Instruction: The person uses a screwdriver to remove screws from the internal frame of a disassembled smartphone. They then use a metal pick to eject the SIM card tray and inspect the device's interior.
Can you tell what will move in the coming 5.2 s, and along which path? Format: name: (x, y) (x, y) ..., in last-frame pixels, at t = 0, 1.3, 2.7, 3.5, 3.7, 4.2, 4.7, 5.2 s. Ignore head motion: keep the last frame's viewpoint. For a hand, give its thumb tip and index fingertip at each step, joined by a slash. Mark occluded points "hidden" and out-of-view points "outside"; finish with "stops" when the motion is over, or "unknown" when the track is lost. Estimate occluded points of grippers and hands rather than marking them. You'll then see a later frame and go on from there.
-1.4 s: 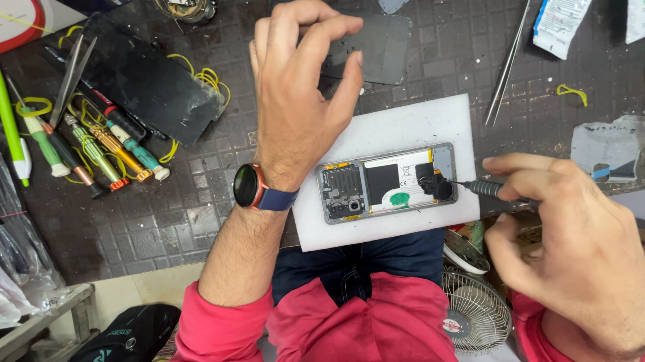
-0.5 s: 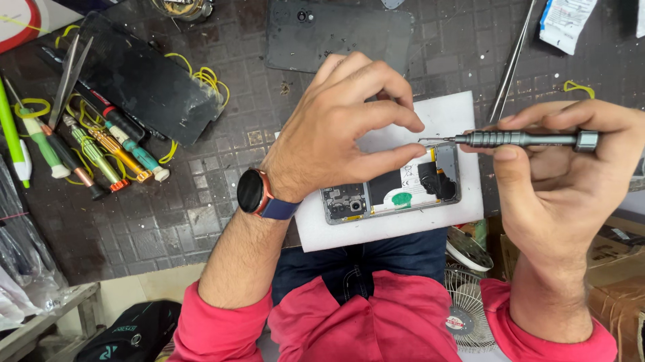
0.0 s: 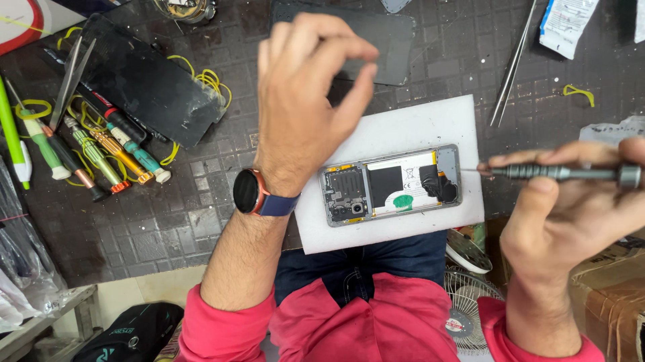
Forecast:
gray metal precision screwdriver: (557, 173) (505, 220) (516, 215) (508, 220) (516, 218) (521, 215) (544, 156) (514, 127)
left hand: (370, 74)/(365, 59) (353, 60)/(340, 21) (356, 61)/(341, 24) (356, 62)/(341, 25) (357, 60)/(341, 23) (357, 60)/(341, 25) (407, 127)/(398, 105) (411, 132)/(404, 124)
right hand: (536, 177)/(617, 152) (489, 221)/(519, 223) (500, 223)/(530, 207) (498, 227)/(524, 211) (499, 224)/(526, 207) (500, 218)/(538, 204) (527, 161)/(571, 143) (507, 126)/(562, 105)

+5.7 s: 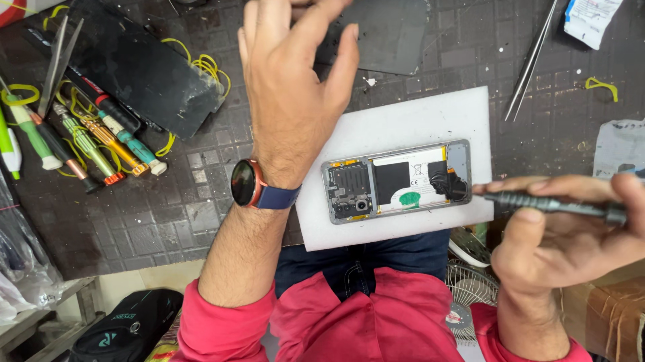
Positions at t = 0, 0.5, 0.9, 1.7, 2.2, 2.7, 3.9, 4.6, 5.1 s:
gray metal precision screwdriver: (549, 204) (530, 222) (516, 223) (503, 219) (499, 219) (491, 220) (506, 224) (531, 223) (525, 123)
left hand: (355, 33)/(347, 1) (356, 38)/(344, 8) (357, 38)/(344, 11) (359, 38)/(343, 13) (361, 39)/(344, 10) (361, 39)/(340, 12) (361, 42)/(344, 11) (368, 46)/(349, 13) (422, 134)/(418, 118)
right hand: (530, 204)/(621, 187) (504, 217)/(574, 208) (488, 213)/(549, 214) (483, 222)/(519, 217) (479, 228)/(524, 221) (498, 236)/(513, 223) (516, 233)/(532, 223) (516, 229)/(563, 218) (517, 129)/(562, 116)

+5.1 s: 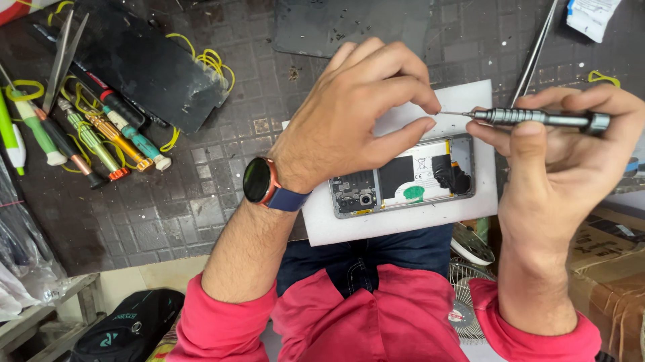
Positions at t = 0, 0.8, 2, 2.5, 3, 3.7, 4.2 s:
gray metal precision screwdriver: (534, 118) (529, 116) (489, 187) (474, 188) (499, 181) (537, 205) (559, 198)
left hand: (430, 128)/(426, 111) (366, 35)/(353, 29) (359, 26)/(339, 6) (359, 28)/(337, 6) (364, 29)/(337, 3) (366, 31)/(349, 10) (365, 36)/(355, 27)
right hand: (526, 124)/(572, 111) (537, 114)/(575, 94) (440, 189)/(479, 166) (453, 184)/(474, 180) (481, 183)/(489, 190) (507, 195)/(507, 197) (548, 206)/(522, 198)

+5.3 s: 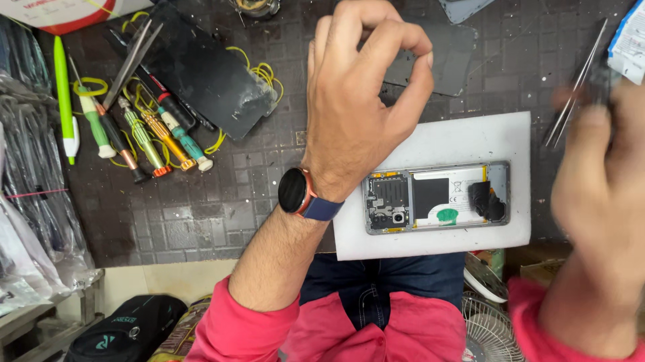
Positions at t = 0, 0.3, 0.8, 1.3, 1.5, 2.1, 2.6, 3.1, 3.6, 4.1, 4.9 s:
gray metal precision screwdriver: (599, 88) outside outside outside outside outside outside stops
opened smartphone with exposed battery: (436, 198) (436, 198) (436, 198) (436, 198) (436, 198) (436, 198) (436, 198) (443, 209) (464, 244) (488, 212) (448, 181)
left hand: (420, 63)/(417, 53) (420, 50)/(415, 39) (424, 49)/(408, 55) (417, 51)/(409, 45) (417, 47)/(408, 45) (419, 44)/(415, 36) (420, 49)/(413, 40) (417, 45)/(407, 43) (414, 50)/(404, 46) (423, 76)/(418, 50) (434, 73)/(450, 113)
right hand: (602, 118)/(580, 115) (593, 1)/outside (578, 2)/outside (596, 3)/outside outside (585, 20)/outside (451, 241)/(458, 151) (467, 237)/(485, 169) (488, 253)/(524, 231) (510, 248)/(539, 223) (464, 277)/(477, 208)

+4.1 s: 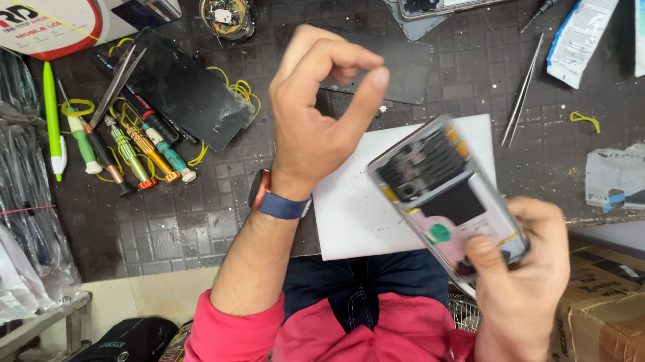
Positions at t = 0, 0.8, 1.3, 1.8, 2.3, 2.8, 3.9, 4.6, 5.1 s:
opened smartphone with exposed battery: (450, 201) (406, 171) (403, 178) (383, 196) (399, 210) (435, 197) (472, 230) (476, 243) (403, 205)
left hand: (376, 83)/(371, 62) (386, 80)/(410, 117) (384, 118)/(418, 84) (307, 227)/(438, 99) (342, 208)/(448, 99) (396, 165)/(403, 115) (428, 234)/(433, 180) (349, 253)/(429, 198) (405, 210)/(415, 173)
right hand: (473, 234)/(498, 210) (430, 259)/(439, 198) (421, 250)/(444, 215) (405, 261)/(433, 235) (407, 255)/(448, 246) (415, 248)/(459, 232) (527, 299)/(578, 286) (531, 273)/(567, 242) (547, 260)/(476, 268)

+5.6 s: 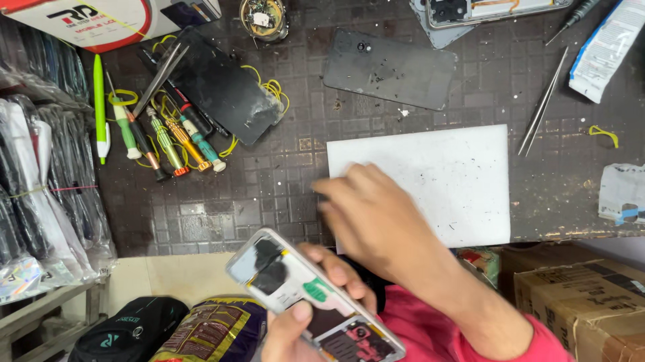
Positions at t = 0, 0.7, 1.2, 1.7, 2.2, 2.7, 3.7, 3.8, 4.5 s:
opened smartphone with exposed battery: (312, 300) (258, 301) (242, 301) (230, 302) (289, 241) (400, 207) (392, 211) stops
thin metal SIM ejector pick: hidden hidden (273, 214) (287, 242) (362, 258) (482, 283) (455, 269) (456, 269) (460, 267)
left hand: (300, 307)/(312, 253) (243, 306)/(243, 252) (226, 313)/(223, 258) (215, 309)/(207, 256) (260, 237)/(268, 194) (386, 201)/(401, 145) (387, 218)/(392, 162) stops
right hand: (330, 209)/(321, 190) (253, 186)/(230, 162) (284, 252)/(283, 215) (299, 272)/(301, 256) (375, 277)/(387, 274) (492, 282)/(513, 278) (448, 272)/(478, 266) (448, 270)/(479, 265) (451, 266)/(485, 266)

